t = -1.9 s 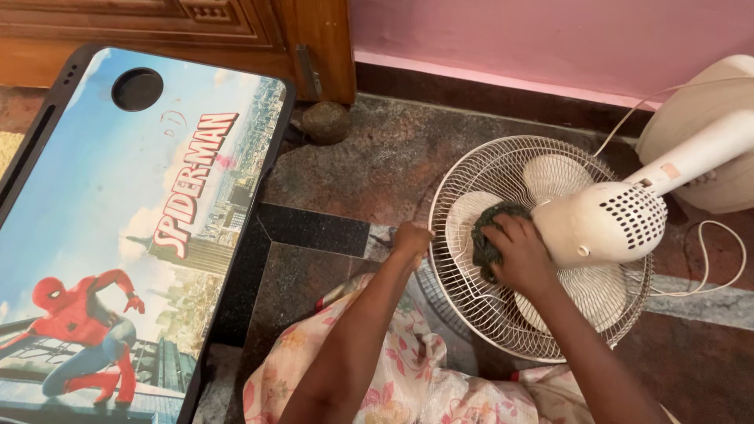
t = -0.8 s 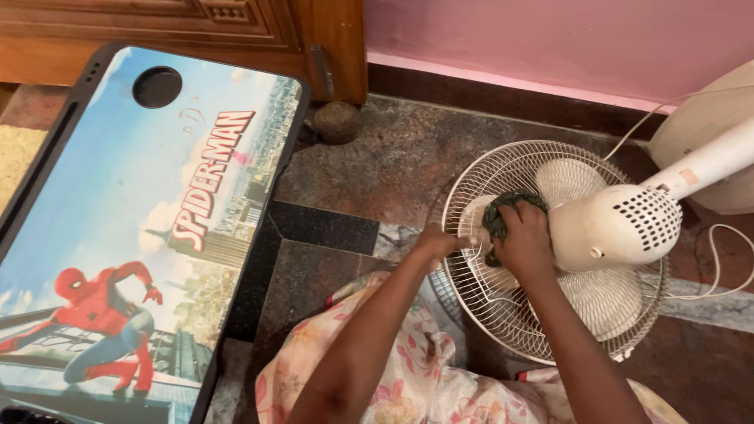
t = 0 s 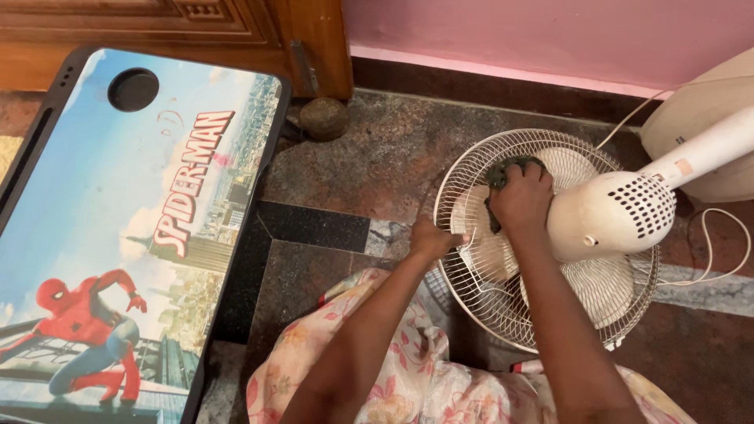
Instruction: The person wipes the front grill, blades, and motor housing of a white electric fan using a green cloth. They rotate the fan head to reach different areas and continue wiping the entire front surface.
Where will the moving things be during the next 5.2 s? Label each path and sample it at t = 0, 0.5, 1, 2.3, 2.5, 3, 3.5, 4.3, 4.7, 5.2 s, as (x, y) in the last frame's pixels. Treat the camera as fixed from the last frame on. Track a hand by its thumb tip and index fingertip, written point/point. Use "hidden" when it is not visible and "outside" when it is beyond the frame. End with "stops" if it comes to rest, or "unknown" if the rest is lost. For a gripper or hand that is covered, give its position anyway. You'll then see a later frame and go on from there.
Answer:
white electric table fan: (601, 218) (596, 219) (591, 218) (596, 207) (597, 210) (602, 201) (588, 206) (593, 199) stops
dark green cloth: (507, 177) (461, 153) (463, 202) (481, 198) (498, 253) (576, 273) (568, 278) (562, 271) (489, 279) (580, 265)
left hand: (466, 237)/(441, 225) (466, 239)/(444, 225) (454, 229)/(436, 207) (460, 226)/(448, 216) (455, 219)/(449, 201) (474, 214)/(446, 179) (474, 260)/(442, 241) (464, 234)/(445, 214) (459, 232)/(447, 218) (462, 232)/(451, 221)
right hand: (494, 189)/(508, 169) (452, 176)/(457, 156) (459, 223)/(462, 204) (471, 221)/(480, 202) (495, 284)/(494, 253) (558, 285)/(582, 264) (552, 292)/(575, 270) (558, 288)/(569, 261) (489, 310)/(493, 283) (567, 278)/(588, 262)

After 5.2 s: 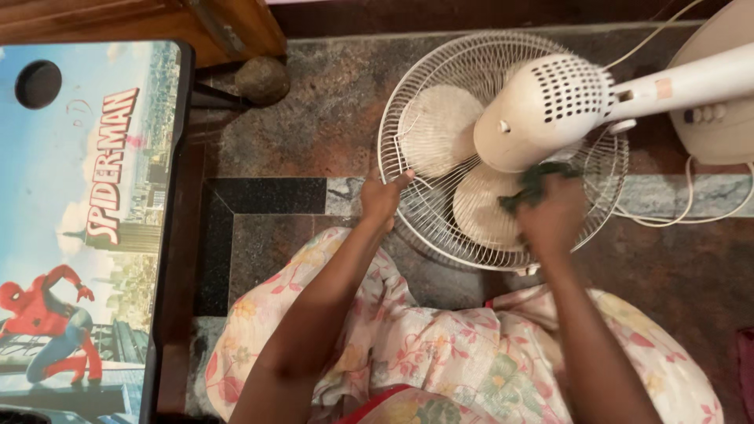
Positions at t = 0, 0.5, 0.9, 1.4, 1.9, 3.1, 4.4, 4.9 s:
white electric table fan: (540, 114) (537, 112) (534, 114) (523, 106) (527, 102) stops
dark green cloth: (536, 186) (564, 180) (489, 202) (540, 186) (512, 228) (509, 204) (500, 200) (490, 183)
left hand: (411, 174)/(401, 166) (410, 174)/(401, 166) (408, 172)/(398, 163) (396, 151)/(358, 142) (434, 184)/(374, 171) (432, 184)/(376, 167) stops
right hand: (525, 202)/(544, 181) (553, 187)/(575, 170) (485, 220)/(493, 195) (535, 195)/(555, 174) (513, 253)/(513, 225) (509, 218)/(516, 193) (496, 227)/(499, 191) (485, 194)/(500, 167)

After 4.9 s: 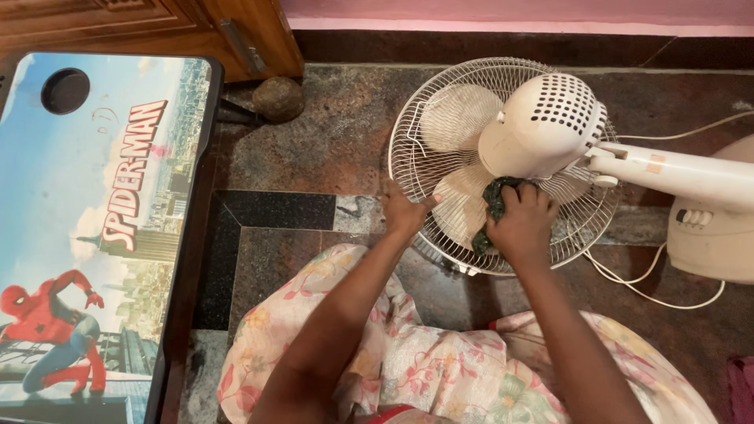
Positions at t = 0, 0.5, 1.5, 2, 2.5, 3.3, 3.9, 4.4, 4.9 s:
white electric table fan: (540, 130) (544, 128) (539, 131) (537, 131) (519, 133) (536, 129) (529, 130) (514, 132) (518, 130)
dark green cloth: (496, 205) (470, 217) (523, 205) (562, 252) (529, 220) (550, 224) (551, 214) (572, 213) (573, 215)
left hand: (440, 198)/(386, 181) (434, 195)/(388, 178) (427, 190)/(402, 167) (427, 180)/(395, 159) (493, 233)/(473, 177) (475, 235)/(474, 185) (484, 239)/(483, 200) (486, 241)/(484, 188) (490, 242)/(486, 189)
right hand: (491, 215)/(506, 191) (475, 235)/(469, 208) (508, 196)/(541, 178) (561, 255)/(580, 231) (524, 233)/(552, 202) (538, 229)/(581, 204) (546, 221)/(570, 204) (559, 214)/(584, 203) (570, 212)/(593, 198)

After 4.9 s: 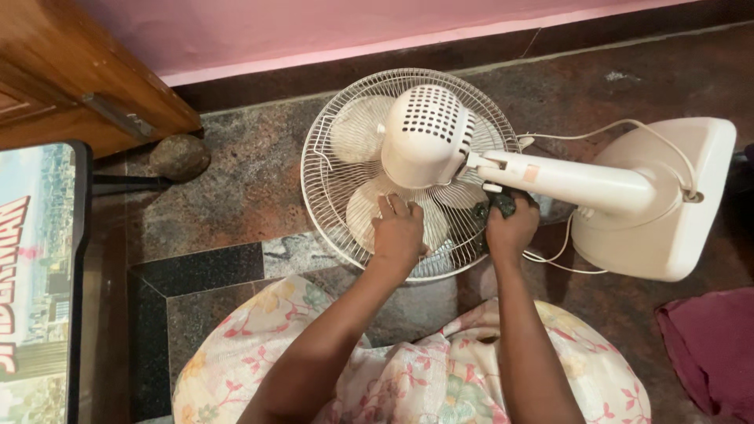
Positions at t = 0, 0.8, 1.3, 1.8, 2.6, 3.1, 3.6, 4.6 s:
dark green cloth: (497, 207) (491, 214) hidden hidden (495, 199) (457, 223) (492, 225) (606, 169)
left hand: (428, 252)/(411, 203) (427, 249)/(414, 200) (427, 252)/(427, 199) stops
right hand: (494, 206)/(511, 188) (494, 213)/(506, 199) (505, 186)/(522, 173) (518, 181)/(532, 176) (493, 204)/(508, 195) (444, 240)/(449, 221) (498, 228)/(512, 218) (586, 186)/(605, 186)

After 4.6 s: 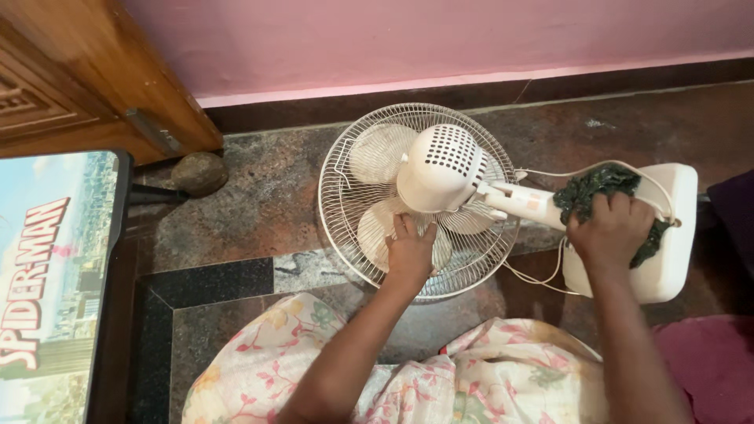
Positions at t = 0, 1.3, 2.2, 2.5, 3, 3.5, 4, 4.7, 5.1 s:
white electric table fan: (441, 171) (443, 173) (447, 170) (453, 170) (460, 166) (453, 160) (460, 170) (447, 168) (447, 168)
dark green cloth: (598, 194) (454, 118) (456, 140) (455, 122) (452, 120) (472, 145) (479, 204) (481, 256) (448, 248)
left hand: (432, 270)/(433, 221) (438, 123)/(434, 118) (444, 143)/(448, 119) (441, 135)/(441, 128) (445, 137)/(447, 124) (443, 135)/(448, 121) (444, 137)/(449, 123) (423, 243)/(423, 221) (406, 221)/(409, 215)
right hand: (581, 209)/(598, 210) (448, 124)/(457, 123) (452, 150)/(467, 140) (457, 115)/(467, 123) (457, 107)/(465, 116) (479, 145)/(492, 150) (475, 221)/(480, 208) (492, 231)/(477, 217) (479, 232)/(478, 208)

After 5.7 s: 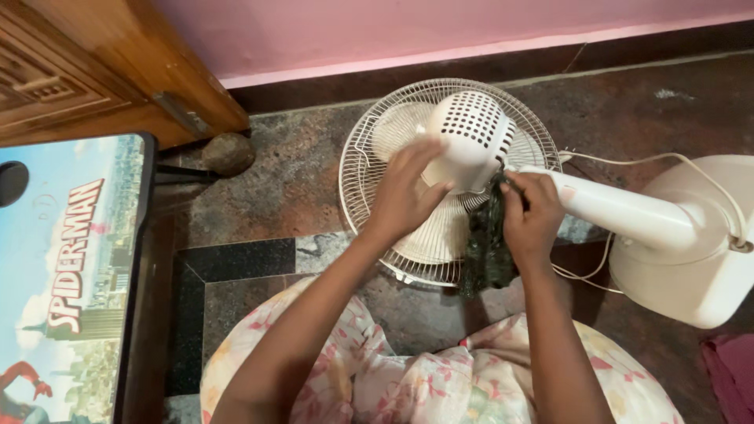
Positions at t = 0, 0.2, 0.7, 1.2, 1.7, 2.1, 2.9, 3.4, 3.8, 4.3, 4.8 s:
white electric table fan: (469, 144) (485, 148) (487, 145) (485, 143) (484, 149) (485, 145) (481, 149) (473, 150) (468, 153) (463, 150) (469, 150)
dark green cloth: (489, 238) (493, 238) (488, 243) (486, 240) (485, 240) (491, 231) (479, 243) (488, 275) (487, 249) (436, 204) (443, 259)
left hand: (452, 185)/(445, 143) (487, 182)/(496, 105) (488, 175)/(502, 112) (492, 170)/(501, 111) (488, 171)/(500, 112) (491, 172)/(499, 114) (488, 169)/(498, 111) (444, 234)/(444, 178) (403, 269)/(402, 218) (402, 274)/(400, 211) (403, 268)/(405, 210)
right hand: (505, 186)/(508, 174) (516, 176)/(521, 166) (508, 163)/(508, 161) (507, 167)/(502, 162) (508, 172)/(511, 168) (515, 162)/(515, 155) (501, 180)/(500, 176) (467, 294)/(485, 223) (499, 234)/(522, 209) (431, 220)/(444, 203) (441, 276)/(448, 265)

